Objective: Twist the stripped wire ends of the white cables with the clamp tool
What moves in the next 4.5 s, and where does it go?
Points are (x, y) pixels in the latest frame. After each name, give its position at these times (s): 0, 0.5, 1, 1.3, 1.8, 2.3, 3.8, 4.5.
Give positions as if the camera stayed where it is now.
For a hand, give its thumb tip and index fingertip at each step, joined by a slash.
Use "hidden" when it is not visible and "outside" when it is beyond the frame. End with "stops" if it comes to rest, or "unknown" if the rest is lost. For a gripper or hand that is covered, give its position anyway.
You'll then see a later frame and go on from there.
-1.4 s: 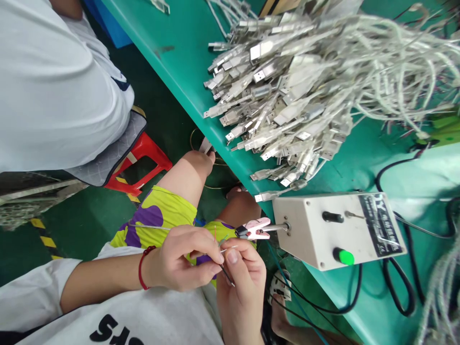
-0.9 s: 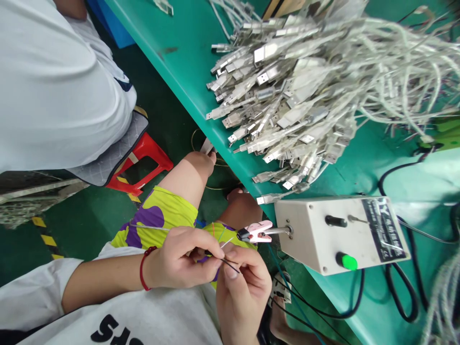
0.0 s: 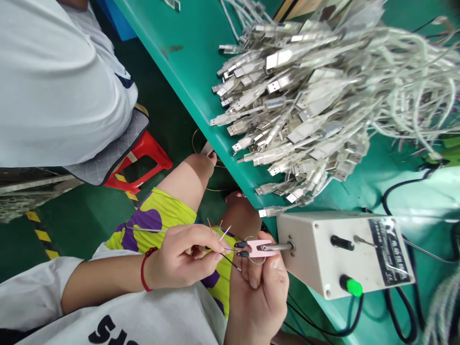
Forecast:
white USB cable with stripped wires: (205, 249) (209, 250) (199, 252) (199, 272) (196, 294) (201, 256) (210, 249) (199, 263)
left hand: (223, 253)/(221, 253) (229, 256)/(227, 254) (219, 252)/(219, 254) (216, 279)/(214, 279) (219, 303)/(217, 305) (220, 262)/(219, 262) (228, 259)/(226, 254) (216, 274)/(214, 271)
right hand: (273, 250)/(259, 234) (277, 257)/(261, 231) (256, 260)/(240, 277) (232, 278)/(225, 267) (231, 293)/(223, 290) (279, 253)/(254, 229) (280, 253)/(250, 229) (242, 266)/(228, 259)

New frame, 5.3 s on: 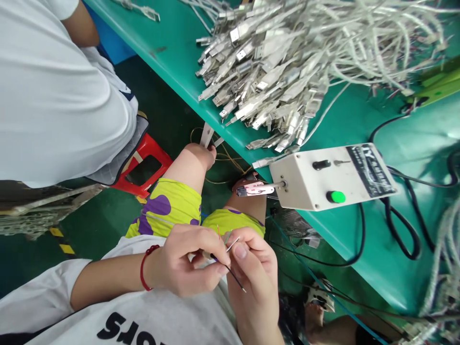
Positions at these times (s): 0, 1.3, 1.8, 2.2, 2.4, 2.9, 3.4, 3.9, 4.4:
white USB cable with stripped wires: (208, 256) (219, 256) hidden (367, 18) (339, 25) outside outside (349, 56) hidden

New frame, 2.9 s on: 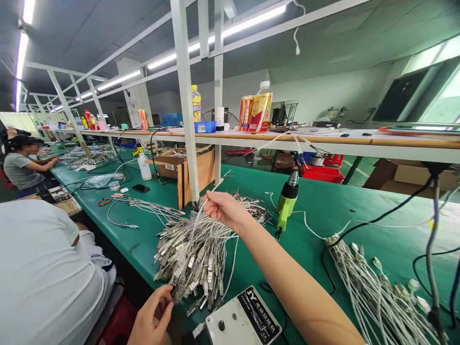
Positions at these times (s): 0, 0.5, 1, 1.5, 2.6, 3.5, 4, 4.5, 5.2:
white USB cable with stripped wires: (195, 222) (211, 220) (223, 232) hidden hidden hidden hidden hidden hidden
left hand: (171, 300)/(173, 289) (178, 290)/(178, 279) (193, 267)/(202, 253) (210, 269)/(214, 245) (214, 331)/(211, 261) unknown
right hand: (203, 188)/(204, 200) (222, 183)/(221, 186) (247, 219)/(250, 221) outside unknown

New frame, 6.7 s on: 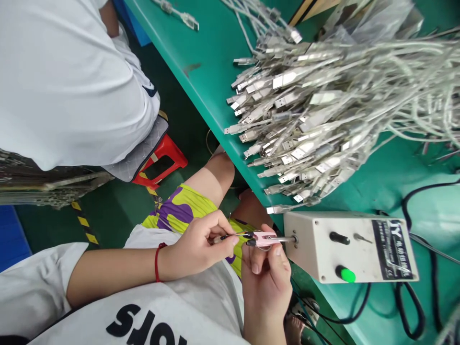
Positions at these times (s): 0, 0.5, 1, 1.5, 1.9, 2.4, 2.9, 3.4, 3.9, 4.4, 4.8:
cable with stripped wire ends: (223, 237) (226, 239) (216, 237) (221, 260) (223, 258) (219, 247) (220, 236) (227, 237) (224, 239) (220, 257) (221, 260)
left hand: (240, 240)/(230, 240) (241, 241)/(231, 240) (229, 241)/(222, 241) (233, 270)/(233, 269) (236, 269)/(234, 268) (232, 253)/(227, 251) (235, 238)/(226, 237) (241, 240)/(232, 239) (238, 241)/(229, 239) (231, 263)/(225, 262) (234, 266)/(230, 265)
right hand: (277, 238)/(261, 228) (273, 245)/(253, 232) (250, 258)/(239, 253) (239, 255)/(236, 258) (241, 252)/(237, 257) (259, 240)/(235, 251) (289, 233)/(258, 219) (284, 233)/(259, 221) (272, 239)/(246, 227) (237, 263)/(232, 259) (247, 259)/(239, 259)

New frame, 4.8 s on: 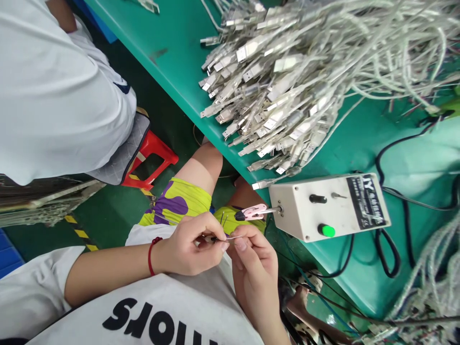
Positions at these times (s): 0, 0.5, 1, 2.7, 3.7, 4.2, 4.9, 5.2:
cable with stripped wire ends: (214, 240) (216, 238) (212, 228) (211, 229) (222, 240) (218, 232) (212, 223) (212, 218)
left hand: (227, 243)/(222, 243) (226, 246)/(225, 246) (225, 233)/(222, 231) (221, 232)/(216, 230) (228, 251)/(228, 254) (228, 237)/(226, 237) (224, 226)/(222, 225) (227, 220)/(223, 221)
right hand: (237, 234)/(232, 236) (238, 230)/(232, 238) (267, 211)/(245, 221) (234, 237)/(227, 235) (235, 231)/(231, 232) (230, 235)/(230, 234) (252, 219)/(234, 220) (264, 211)/(246, 201)

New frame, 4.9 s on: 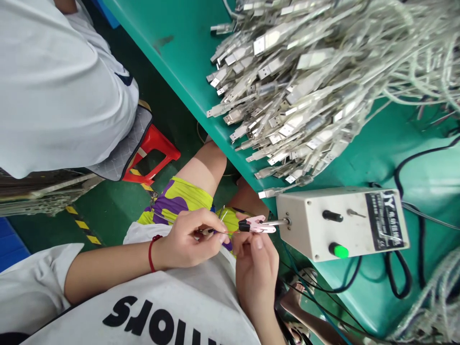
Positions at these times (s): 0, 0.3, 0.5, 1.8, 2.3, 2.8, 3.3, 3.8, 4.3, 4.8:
cable with stripped wire ends: (213, 231) (214, 227) (214, 227) (213, 244) (218, 247) (213, 229) (218, 224) (217, 227) (215, 239) (217, 251)
left hand: (225, 236)/(224, 235) (229, 230)/(225, 231) (230, 229)/(226, 231) (225, 251)/(222, 252) (225, 259)/(223, 259) (224, 235)/(222, 235) (229, 230)/(225, 231) (229, 234)/(225, 233) (223, 251)/(220, 250) (227, 261)/(224, 262)
right hand: (256, 231)/(236, 228) (270, 224)/(251, 210) (269, 223)/(253, 211) (232, 246)/(227, 240) (233, 239)/(228, 242) (275, 222)/(244, 212) (273, 222)/(249, 210) (268, 230)/(244, 245) (235, 248)/(229, 244) (233, 246)/(232, 246)

